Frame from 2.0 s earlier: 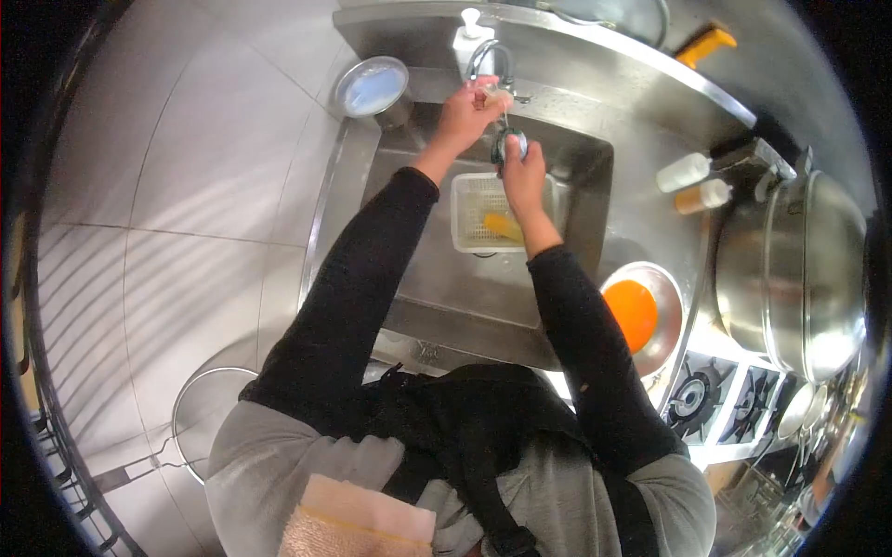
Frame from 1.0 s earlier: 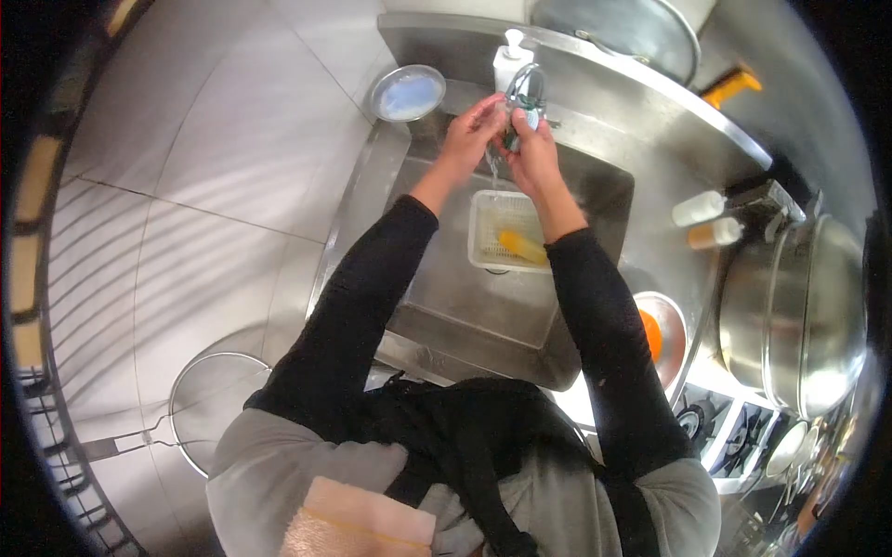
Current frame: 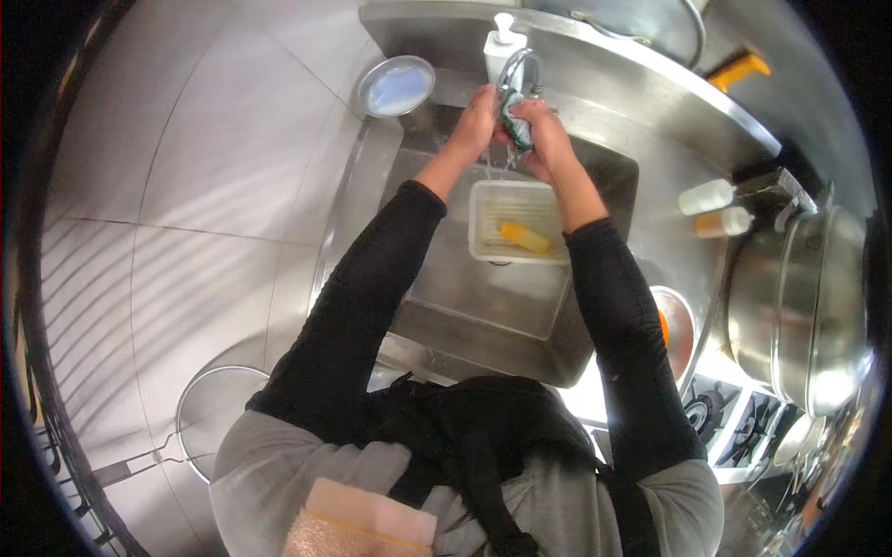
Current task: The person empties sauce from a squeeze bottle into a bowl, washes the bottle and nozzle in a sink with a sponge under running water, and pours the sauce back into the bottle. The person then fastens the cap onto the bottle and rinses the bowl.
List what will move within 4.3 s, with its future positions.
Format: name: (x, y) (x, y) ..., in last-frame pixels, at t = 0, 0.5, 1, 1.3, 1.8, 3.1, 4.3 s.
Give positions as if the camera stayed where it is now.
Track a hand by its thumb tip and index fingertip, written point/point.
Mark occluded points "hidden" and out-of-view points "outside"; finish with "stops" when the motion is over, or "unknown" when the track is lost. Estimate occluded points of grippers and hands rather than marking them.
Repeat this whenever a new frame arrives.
green and gray sponge: (516, 123) (516, 119) (512, 120) (522, 131) (526, 111) (514, 113) (540, 123)
left hand: (490, 85)/(506, 101) (494, 95)/(499, 104) (494, 100)/(501, 107) (486, 101)/(502, 107) (499, 104)/(508, 106) (499, 138)/(501, 116) (483, 138)/(482, 111)
right hand: (510, 111)/(511, 110) (513, 105)/(519, 108) (510, 105)/(515, 110) (518, 111)/(511, 114) (517, 112)/(528, 98) (507, 118)/(516, 110) (562, 102)/(534, 113)

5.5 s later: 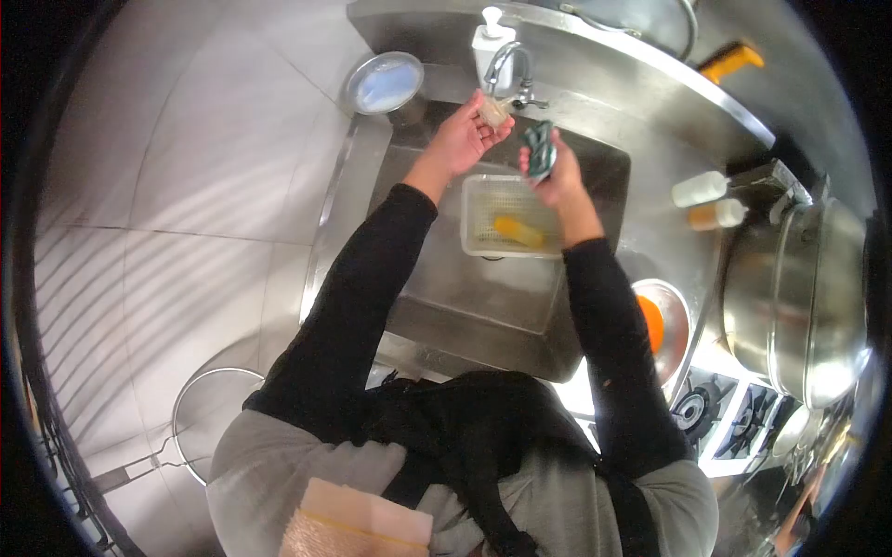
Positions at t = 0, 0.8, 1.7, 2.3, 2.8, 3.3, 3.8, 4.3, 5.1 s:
translucent nozzle cap: (492, 113) (459, 130) (482, 128) (475, 138) (477, 142) (473, 127) (475, 118) (596, 196) (651, 256)
green and gray sponge: (539, 150) (492, 125) (492, 283) (487, 288) (487, 280) (528, 128) (530, 190) (476, 286) (468, 139)
left hand: (478, 94)/(498, 97) (446, 116)/(467, 125) (496, 148)/(476, 115) (487, 163)/(460, 120) (486, 163)/(471, 131) (454, 117)/(477, 119) (450, 103)/(482, 123) (605, 206)/(595, 195) (405, 135)/(409, 136)
right hand: (544, 133)/(526, 136) (489, 106)/(490, 99) (497, 261)/(489, 263) (493, 266)/(481, 272) (500, 255)/(484, 262) (552, 114)/(529, 107) (555, 179)/(528, 174) (488, 267)/(473, 270) (460, 118)/(456, 107)

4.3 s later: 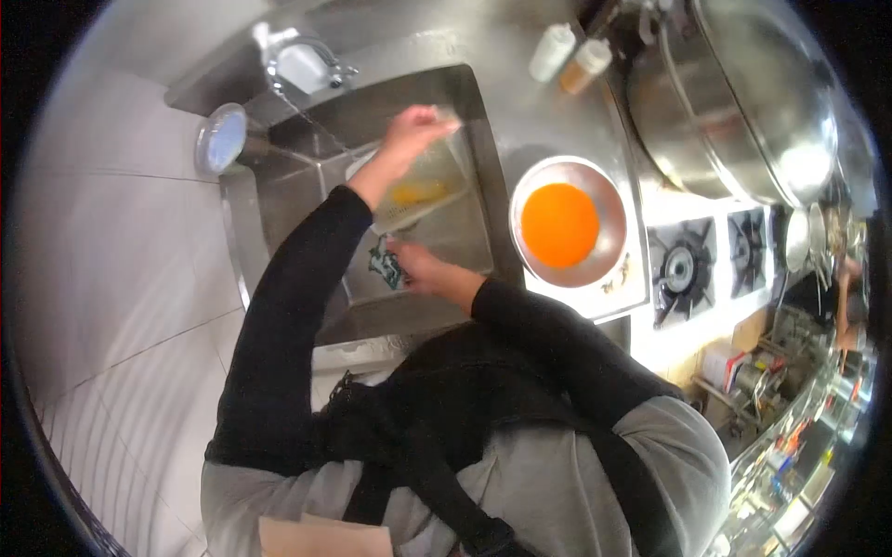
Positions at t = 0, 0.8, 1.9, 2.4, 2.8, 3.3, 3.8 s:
translucent nozzle cap: (446, 118) (536, 141) stops
green and gray sponge: (387, 262) (299, 143) (366, 193) (435, 234) (389, 158) (401, 164) (434, 193)
yellow squeeze bottle: (420, 192) (420, 192) (420, 192) (417, 178) (381, 216) hidden hidden
left hand: (452, 122)/(441, 118) (251, 173)/(256, 171) (321, 178)/(330, 182) (419, 187)/(423, 183) (379, 185)/(397, 191) (374, 175)/(396, 174) (413, 170)/(428, 172)
right hand: (387, 239)/(378, 249) (281, 131)/(277, 123) (365, 171)/(355, 177) (436, 216)/(431, 214) (387, 170)/(397, 157) (389, 186)/(402, 156) (447, 170)/(453, 169)

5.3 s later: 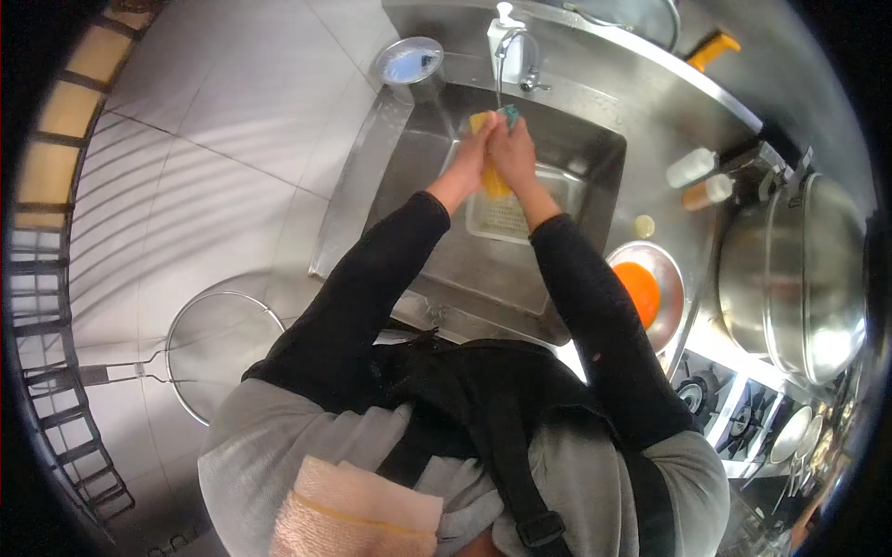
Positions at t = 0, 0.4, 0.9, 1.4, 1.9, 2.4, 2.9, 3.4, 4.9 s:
green and gray sponge: (509, 116) (533, 158) (548, 102) (511, 150) (498, 145) (509, 138) (522, 129) (511, 129) (521, 102)
yellow squeeze bottle: (489, 156) (470, 132) (499, 81) (460, 108) (450, 123) (462, 123) (477, 101) (479, 102) (476, 86)
left hand: (496, 120)/(502, 122) (467, 107)/(465, 114) (503, 63)/(497, 69) (469, 92)/(465, 97) (459, 103)/(451, 106) (472, 106)/(468, 110) (485, 97)/(486, 92) (473, 81)/(489, 91) (474, 76)/(479, 84)
right hand: (501, 125)/(505, 130) (531, 155)/(531, 153) (548, 98)/(554, 92) (512, 131)/(508, 136) (497, 136)/(501, 138) (509, 120)/(517, 125) (526, 112)/(510, 115) (520, 113)/(520, 133) (515, 103)/(524, 88)

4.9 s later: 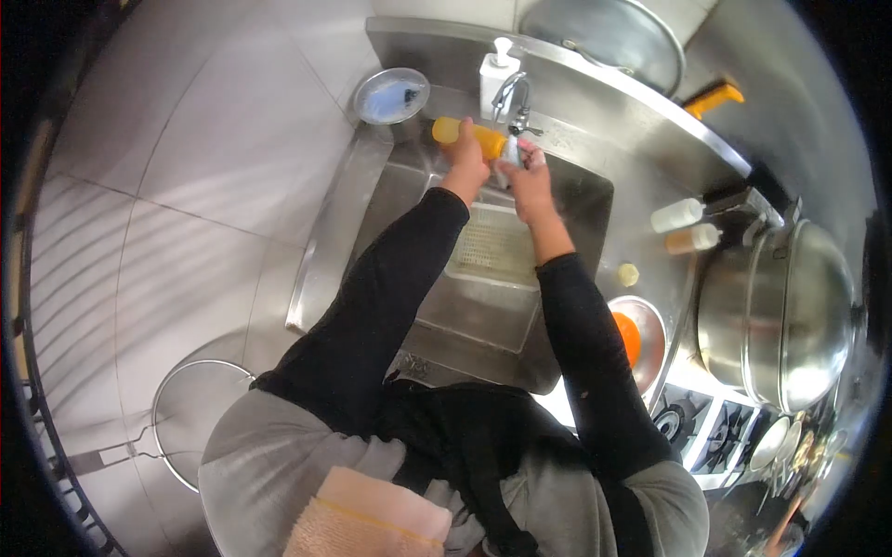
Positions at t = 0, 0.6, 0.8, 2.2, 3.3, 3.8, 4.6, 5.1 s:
yellow squeeze bottle: (470, 138) (466, 132) (482, 141) (474, 146) (466, 131) (465, 147) (489, 156) (481, 155)
left hand: (462, 118)/(466, 126) (460, 110)/(452, 120) (474, 121)/(473, 136) (464, 126)/(465, 137) (467, 108)/(469, 114) (463, 117)/(461, 124) (490, 136)/(491, 136) (475, 124)/(480, 135)
right hand: (509, 155)/(518, 138) (524, 148)/(532, 144) (523, 150)/(533, 144) (497, 176)/(497, 170) (482, 157)/(489, 159) (477, 177)/(485, 180) (489, 200)/(488, 198) (484, 188)/(484, 183)

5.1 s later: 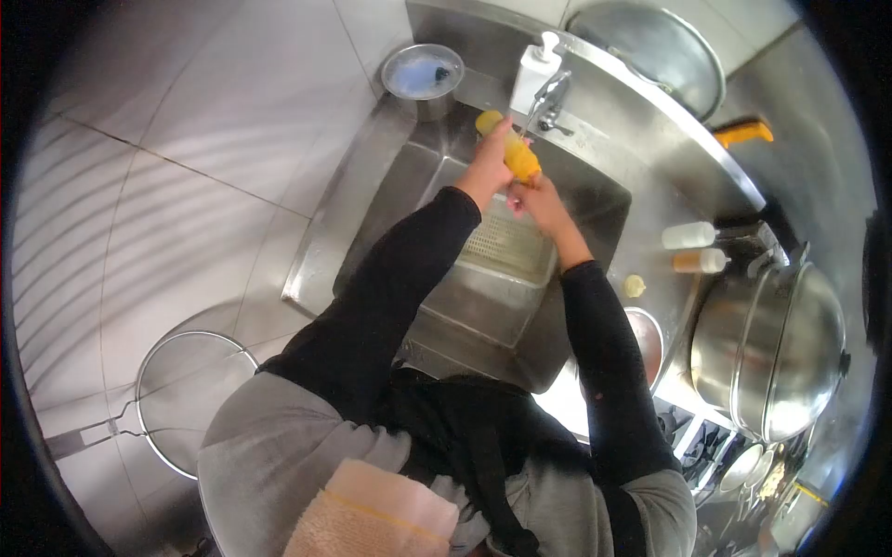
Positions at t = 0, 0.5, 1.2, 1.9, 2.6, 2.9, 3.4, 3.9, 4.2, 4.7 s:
green and gray sponge: hidden (511, 145) (516, 130) (551, 145) (514, 152) (507, 129) (543, 178) (508, 200) (438, 76) (425, 78)
yellow squeeze bottle: (509, 146) (465, 140) (481, 158) (487, 167) (473, 161) (445, 206) (514, 146) (483, 177) (429, 207) (490, 191)
left hand: (508, 113)/(509, 125) (447, 119)/(460, 129) (482, 142)/(467, 135) (505, 165)/(491, 137) (483, 156)/(472, 139) (451, 195)/(442, 178) (529, 159)/(530, 146) (488, 147)/(476, 144) (409, 201)/(415, 207) (490, 205)/(494, 196)
right hand: (509, 180)/(508, 175) (531, 141)/(521, 147) (531, 101)/(514, 104) (571, 125)/(563, 120) (532, 116)/(514, 119) (504, 83)/(504, 105) (553, 153)/(540, 153) (513, 185)/(509, 184) (466, 77)/(452, 83) (547, 146)/(541, 146)

